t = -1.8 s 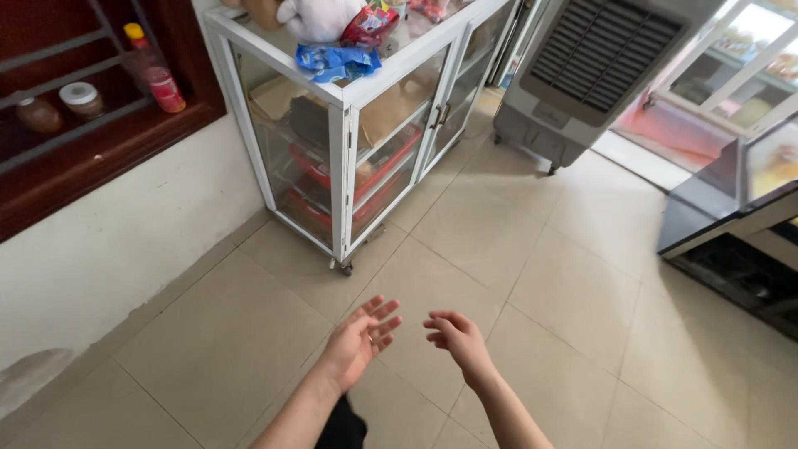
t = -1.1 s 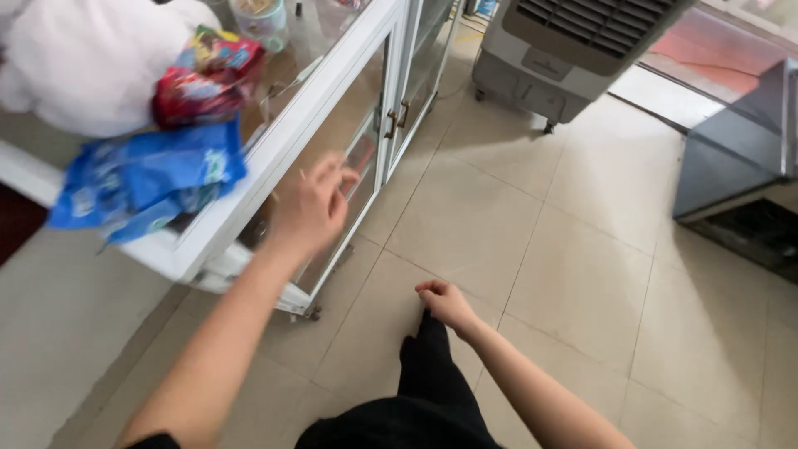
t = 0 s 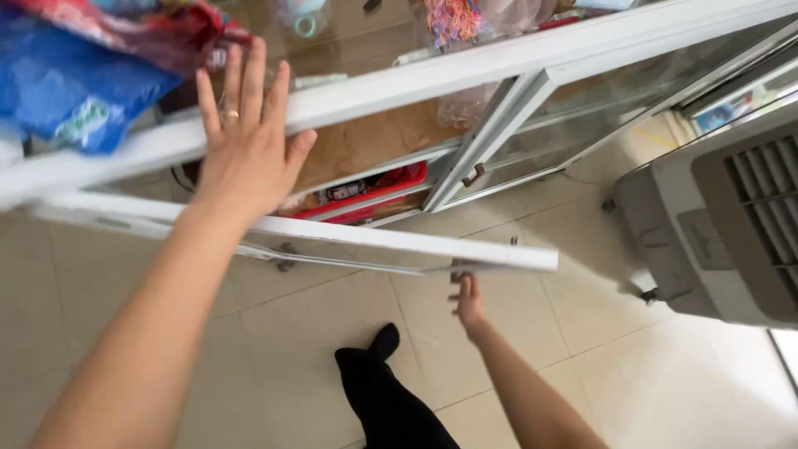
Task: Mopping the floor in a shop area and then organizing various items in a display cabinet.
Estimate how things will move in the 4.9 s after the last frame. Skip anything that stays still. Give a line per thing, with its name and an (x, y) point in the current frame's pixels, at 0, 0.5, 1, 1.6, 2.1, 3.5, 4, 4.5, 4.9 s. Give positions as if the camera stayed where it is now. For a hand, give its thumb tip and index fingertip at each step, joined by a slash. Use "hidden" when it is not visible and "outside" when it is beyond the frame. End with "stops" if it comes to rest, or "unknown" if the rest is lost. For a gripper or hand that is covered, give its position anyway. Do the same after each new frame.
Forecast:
white-framed glass cabinet door: (318, 247) (265, 365) (133, 423) (105, 380) (111, 380) (99, 404) stops
red plastic snack basket: (362, 193) (362, 193) (362, 193) (355, 189) (352, 231) (342, 217) (351, 221) (353, 221) (354, 211)
left hand: (312, 132)/(277, 63) (234, 361)/(142, 333) (26, 448)/outside outside (13, 430)/outside (268, 344)/(265, 341) (295, 344)/(282, 333) (305, 349)/(305, 340) (302, 345)/(307, 325)
right hand: (465, 278)/(456, 276) (427, 434)/(435, 408) (393, 301)/(391, 307) (341, 189)/(340, 189) (377, 281)/(372, 274) (384, 280)/(380, 273) (407, 265)/(427, 262) (370, 245)/(377, 189) (138, 234)/(60, 175)

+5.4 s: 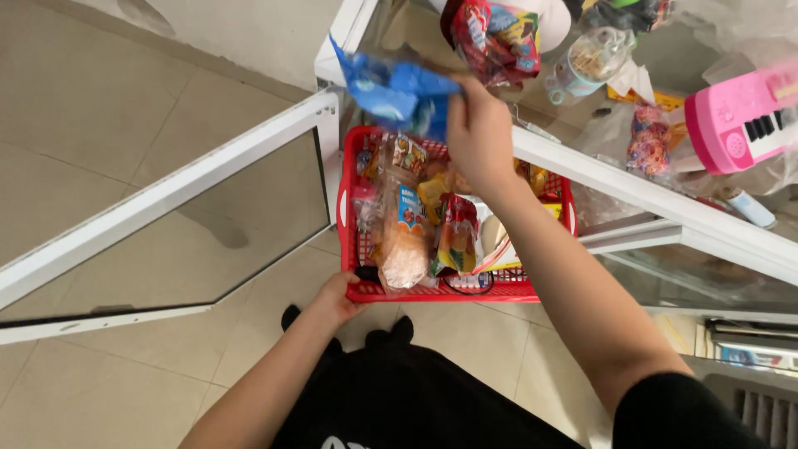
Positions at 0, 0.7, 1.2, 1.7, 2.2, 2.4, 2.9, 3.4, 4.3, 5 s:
white-framed glass cabinet door: (187, 237) (187, 237) (187, 237) (187, 237) (187, 237) (187, 237) (187, 237) (187, 237) (227, 175) (221, 205)
red plastic snack basket: (451, 218) (459, 215) (458, 221) (456, 215) (456, 215) (456, 220) (460, 230) (465, 226) (416, 266) (446, 213)
blue snack bag: (397, 95) (522, 274) (528, 282) stops
red snack bag: (495, 41) (495, 41) (495, 41) (482, 43) (529, 238) (511, 279) stops
left hand: (355, 283)/(365, 275) (358, 277)/(362, 276) (355, 277)/(359, 277) (356, 277)/(364, 274) (355, 276)/(357, 277) (354, 280)/(357, 280) (348, 296)/(351, 288) (347, 301)/(351, 290) (204, 74)/(196, 119) (204, 133)/(180, 156)
right hand: (457, 102)/(449, 83) (559, 279)/(544, 261) (529, 197)/(516, 182) (523, 55)/(517, 37) (561, 248)/(555, 236) (530, 288)/(521, 283) (553, 330)/(556, 330) (468, 297)/(464, 288) (437, 332)/(438, 325) (448, 235)/(440, 228)

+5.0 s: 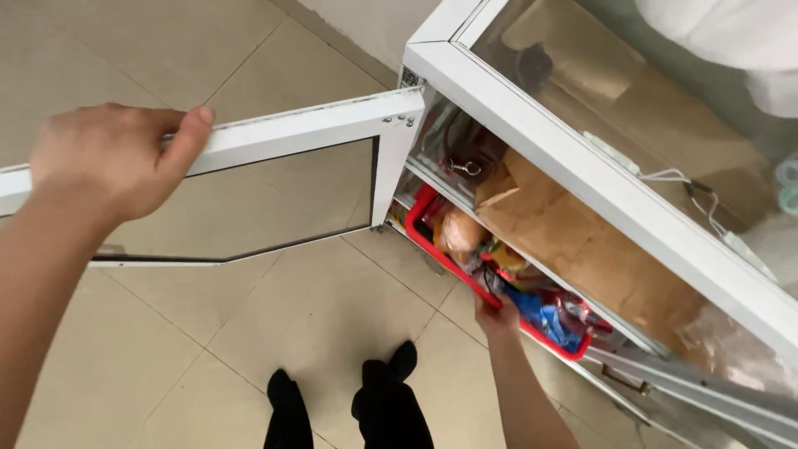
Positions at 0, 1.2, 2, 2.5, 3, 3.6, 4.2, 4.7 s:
white-framed glass cabinet door: (224, 200) (239, 219) (281, 164) stops
red plastic snack basket: (501, 272) (491, 258) stops
clear bag of colorful toys: outside outside outside outside hidden outside outside (410, 416)
left hand: (200, 115)/(170, 135) (197, 139)/(179, 170) (591, 259)/(623, 218) (656, 119)/(713, 53) (657, 160)/(713, 123) outside (398, 428)/outside (367, 383)/(390, 403)
right hand: (494, 293)/(487, 281) (471, 397)/(469, 386) outside outside unknown

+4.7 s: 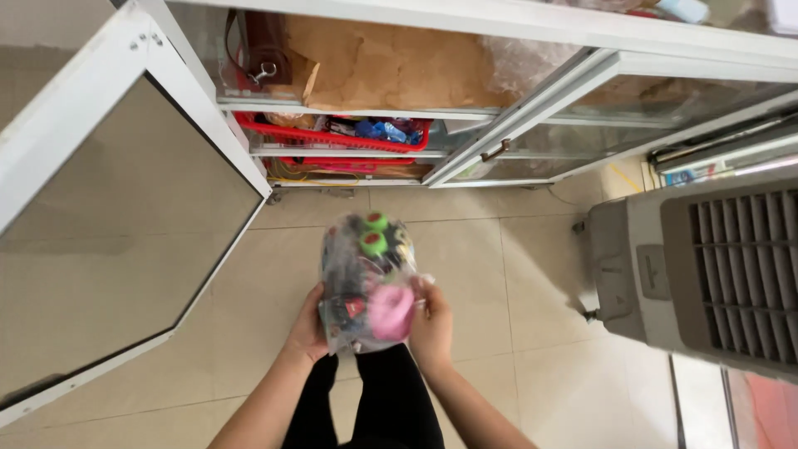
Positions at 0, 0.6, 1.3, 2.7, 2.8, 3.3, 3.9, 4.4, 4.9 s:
clear bag of colorful toys: (368, 284) (363, 241) (366, 157) hidden hidden hidden hidden hidden hidden
left hand: (316, 286)/(345, 287) (352, 249)/(344, 230) (321, 208)/(319, 196) (343, 228)/(332, 204) (325, 210)/(314, 181) (378, 276)/(385, 255) (536, 155)/(541, 139) (611, 60)/(611, 36) outside
right hand: (412, 303)/(410, 287) (383, 244)/(372, 243) (389, 146)/(390, 144) (400, 223)/(393, 218) (417, 216)/(409, 211) (533, 203)/(524, 191) outside outside outside

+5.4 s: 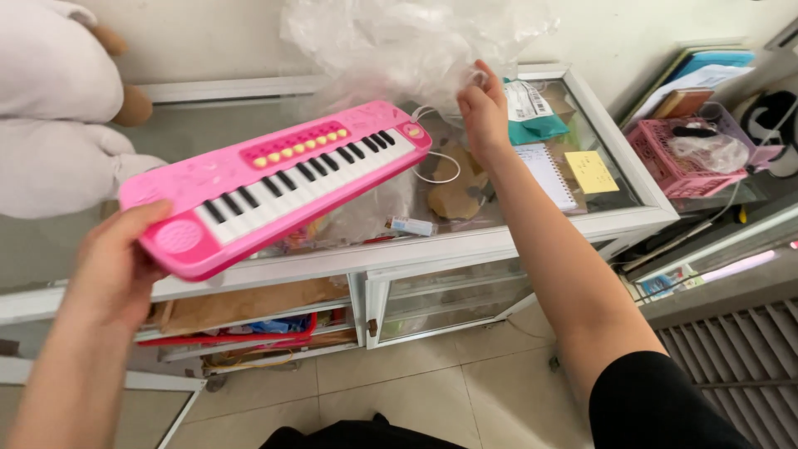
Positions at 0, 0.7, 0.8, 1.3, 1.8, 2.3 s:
pink toy keyboard: (281, 185) (186, 173) (178, 173) (154, 172) (135, 269) (176, 431)
large clear plastic bag: (405, 50) (380, 90) stops
pink toy microphone with cord: hidden (359, 139) (359, 139) (401, 172) (317, 377) outside
left hand: (156, 210)/(171, 204) (44, 325)/(82, 285) (43, 329)/(82, 288) (70, 331)/(97, 301) (19, 447)/(62, 389) outside
right hand: (468, 94)/(474, 60) (355, 156)/(360, 134) (363, 140)/(365, 134) outside (278, 198)/(263, 209) (237, 398)/(230, 399)

